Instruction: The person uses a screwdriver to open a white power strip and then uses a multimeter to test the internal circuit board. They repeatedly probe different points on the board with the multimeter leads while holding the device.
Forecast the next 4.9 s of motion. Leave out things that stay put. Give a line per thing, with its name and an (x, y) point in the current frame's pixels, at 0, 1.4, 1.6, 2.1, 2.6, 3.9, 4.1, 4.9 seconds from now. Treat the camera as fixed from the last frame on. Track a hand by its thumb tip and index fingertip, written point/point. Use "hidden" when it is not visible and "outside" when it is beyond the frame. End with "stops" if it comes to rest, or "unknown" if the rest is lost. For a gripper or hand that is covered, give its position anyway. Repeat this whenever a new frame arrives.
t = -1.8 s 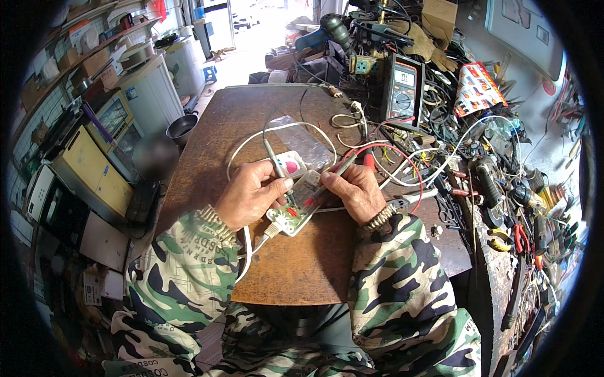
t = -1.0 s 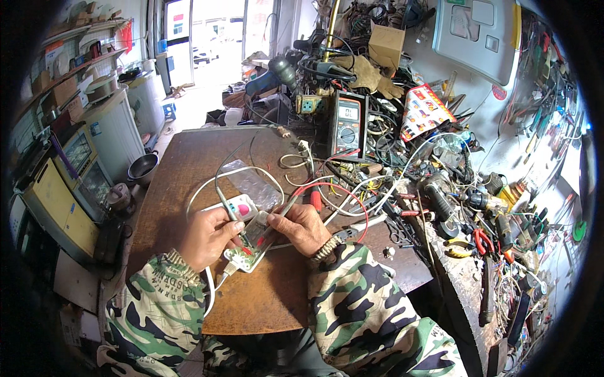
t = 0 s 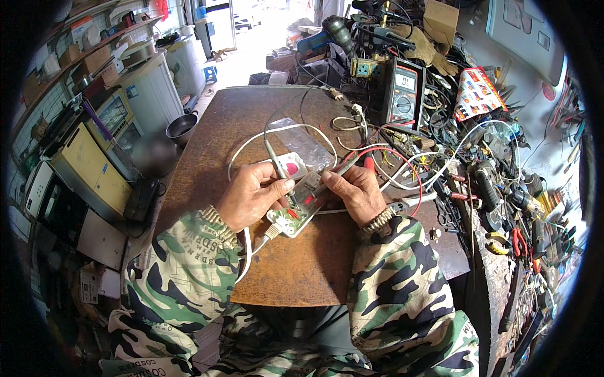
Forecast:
left hand: (291, 183)/(294, 184) (299, 190)/(299, 185) (288, 178)/(289, 179) stops

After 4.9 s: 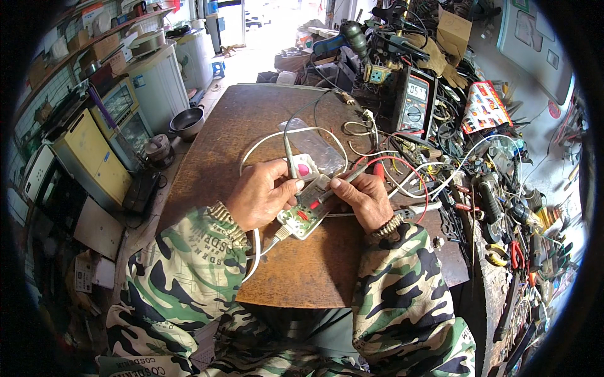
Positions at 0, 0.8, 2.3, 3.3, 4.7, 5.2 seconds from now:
grey multimeter probe with black lead: (293, 170) (289, 172) (289, 165) (284, 170) (269, 207) (267, 211)
red-tipped multimeter probe with red lead: (340, 186) (336, 185) (345, 177) (337, 174) (334, 176) (331, 176)
left hand: (300, 183)/(300, 182) (298, 184)/(296, 184) (300, 180)/(298, 180) (297, 188)/(298, 190) (284, 219)/(286, 206) (283, 220)/(285, 208)
right hand: (332, 181)/(327, 189) (330, 184)/(322, 183) (342, 170)/(335, 182) (334, 168)/(327, 183) (326, 171)/(323, 188) (324, 174)/(318, 186)

